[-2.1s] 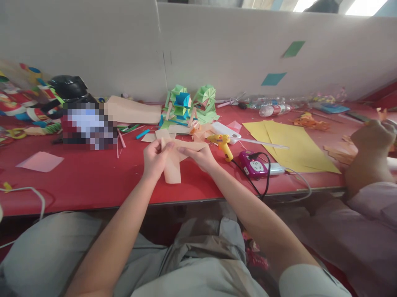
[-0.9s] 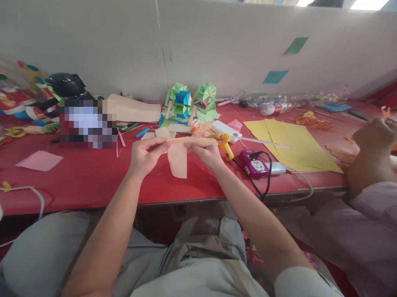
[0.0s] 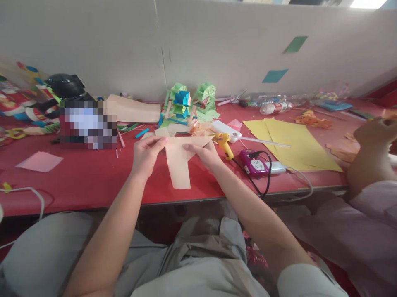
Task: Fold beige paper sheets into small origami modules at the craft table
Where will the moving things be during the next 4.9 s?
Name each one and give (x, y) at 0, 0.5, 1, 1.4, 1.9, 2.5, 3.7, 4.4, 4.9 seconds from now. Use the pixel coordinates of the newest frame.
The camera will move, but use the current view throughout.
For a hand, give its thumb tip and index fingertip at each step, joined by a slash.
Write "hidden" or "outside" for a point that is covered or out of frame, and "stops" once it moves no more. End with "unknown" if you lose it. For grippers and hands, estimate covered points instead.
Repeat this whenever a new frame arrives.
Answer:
beige paper sheet: (178, 157) (178, 157) (180, 151) (181, 147) (184, 143) (175, 165) (157, 165) (176, 170) (177, 162)
left hand: (168, 139)/(168, 140) (171, 140)/(170, 144) (178, 146)/(175, 152) (181, 150)/(177, 152) (180, 153)/(176, 153) (161, 159)/(159, 163) (147, 150)/(146, 152) (172, 153)/(174, 155) (151, 152)/(150, 154)
right hand: (185, 145)/(185, 142) (184, 145)/(184, 142) (188, 141)/(187, 140) (191, 138)/(191, 139) (192, 136)/(194, 138) (179, 150)/(178, 151) (185, 157)/(188, 160) (177, 155)/(175, 159) (184, 149)/(181, 151)

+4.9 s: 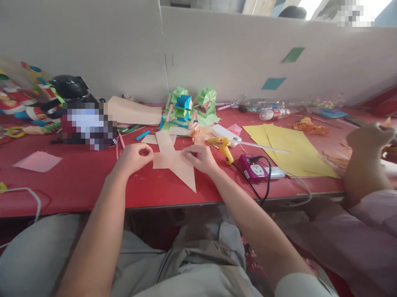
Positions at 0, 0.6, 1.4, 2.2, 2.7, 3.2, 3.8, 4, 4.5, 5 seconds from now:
beige paper sheet: (177, 165) (176, 160) (169, 170) (181, 171) (182, 173) (178, 159) (174, 173) (172, 171) (174, 175) (175, 176)
left hand: (151, 155)/(150, 156) (158, 142)/(160, 146) (159, 146)/(159, 150) (165, 154)/(166, 153) (162, 159)/(161, 160) (160, 154)/(162, 150) (172, 164)/(184, 144) (170, 163)/(179, 145) (169, 167)/(175, 156) (174, 160)/(177, 156)
right hand: (185, 152)/(181, 154) (185, 151)/(183, 154) (183, 161)/(185, 164) (181, 158)/(181, 160) (181, 161)/(178, 161) (186, 148)/(184, 149) (177, 153)/(183, 154) (184, 147)/(186, 152) (187, 151)/(187, 154) (188, 152)/(187, 149)

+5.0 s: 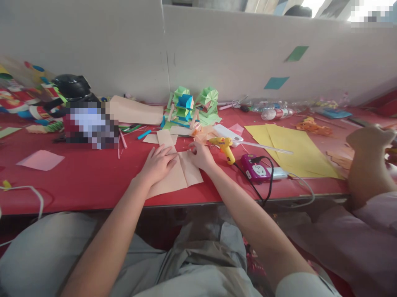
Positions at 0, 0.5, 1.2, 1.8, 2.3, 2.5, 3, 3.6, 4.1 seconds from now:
beige paper sheet: (176, 176) (175, 176) (175, 176) (176, 175) (176, 149) (176, 150) (178, 161) (197, 159) (178, 160)
left hand: (175, 160)/(178, 155) (174, 160)/(178, 154) (175, 159)/(178, 154) (175, 156)/(171, 140) (159, 144)/(152, 133) (156, 142)/(155, 136) (169, 150)/(170, 147) (179, 156)/(183, 152) (161, 151)/(161, 150)
right hand: (189, 152)/(188, 148) (190, 154)/(188, 148) (190, 155)/(187, 150) (185, 157)/(181, 141) (186, 147)/(188, 139) (188, 148)/(186, 143) (185, 148)/(185, 144) (199, 141)/(193, 142) (196, 133)/(188, 141)

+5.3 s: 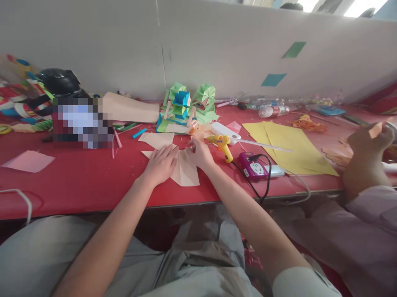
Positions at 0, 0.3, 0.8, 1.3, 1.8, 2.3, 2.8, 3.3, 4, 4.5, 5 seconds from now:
beige paper sheet: (178, 167) (177, 168) (177, 168) (176, 165) (175, 165) (166, 160) (163, 158) (162, 156) (160, 151) (160, 149) (165, 140)
beige paper strip: hidden hidden hidden hidden hidden (186, 162) (185, 157) (186, 156) (183, 153) (182, 152) (182, 139)
left hand: (175, 158)/(178, 149) (176, 158)/(177, 150) (176, 158)/(178, 150) (175, 158)/(176, 147) (175, 158)/(176, 147) (175, 159)/(175, 148) (174, 157)/(174, 149) (173, 157)/(172, 147) (172, 157)/(169, 147) (173, 158)/(170, 147) (166, 142)/(169, 139)
right hand: (188, 149)/(187, 146) (189, 150)/(188, 146) (187, 149)/(189, 147) (191, 152)/(189, 144) (189, 151)/(190, 146) (191, 154)/(189, 145) (186, 155)/(188, 144) (188, 155)/(188, 144) (187, 158)/(185, 146) (188, 155)/(186, 145) (185, 148)/(185, 138)

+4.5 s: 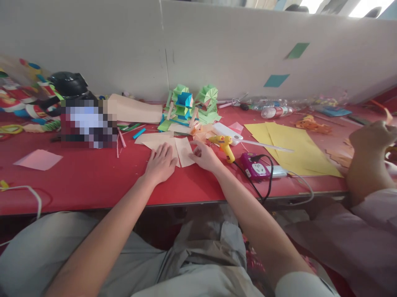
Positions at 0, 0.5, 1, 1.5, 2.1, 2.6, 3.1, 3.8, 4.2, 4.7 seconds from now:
beige paper sheet: (163, 149) (168, 140) (176, 143) (174, 149) (169, 151) (171, 155) (179, 161) (180, 154) (178, 164) (182, 158)
beige paper strip: (185, 152) (185, 138) stops
left hand: (175, 158)/(172, 147) (169, 142)/(172, 140) (160, 134)/(166, 137) (166, 138)/(175, 141) (167, 148)/(164, 143) (163, 151)/(164, 148) (174, 157)/(172, 150) (168, 153)/(168, 150) (174, 157)/(170, 155) (181, 154)/(180, 144)
right hand: (190, 155)/(189, 145) (187, 148)/(188, 138) (185, 143)/(190, 148) (181, 150)/(188, 155) (182, 147)/(188, 150) (186, 148)/(184, 144) (187, 146)/(185, 141) (191, 145)/(189, 143) (190, 149)/(185, 147) (185, 144)/(184, 146)

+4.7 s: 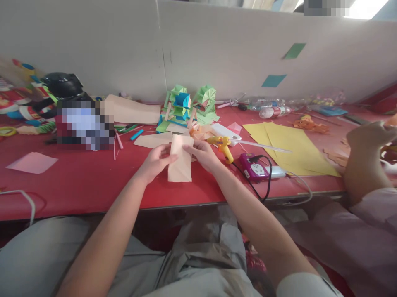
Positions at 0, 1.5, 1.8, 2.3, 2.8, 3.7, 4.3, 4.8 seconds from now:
beige paper sheet: (181, 159) (177, 167) (178, 168) (178, 168) (179, 166) (184, 156) (183, 148) (178, 147)
left hand: (180, 155)/(178, 146) (180, 154)/(175, 148) (174, 145)/(171, 151) (170, 146)/(168, 150) (172, 145)/(170, 147) (181, 153)/(177, 153) (178, 150)/(176, 156) (168, 153)/(167, 158)
right hand: (183, 146)/(182, 147) (181, 146)/(183, 153) (181, 147)/(184, 154) (181, 147)/(186, 155) (182, 145)/(186, 153) (191, 136)/(192, 145) (196, 132)/(195, 139) (191, 136)/(191, 139)

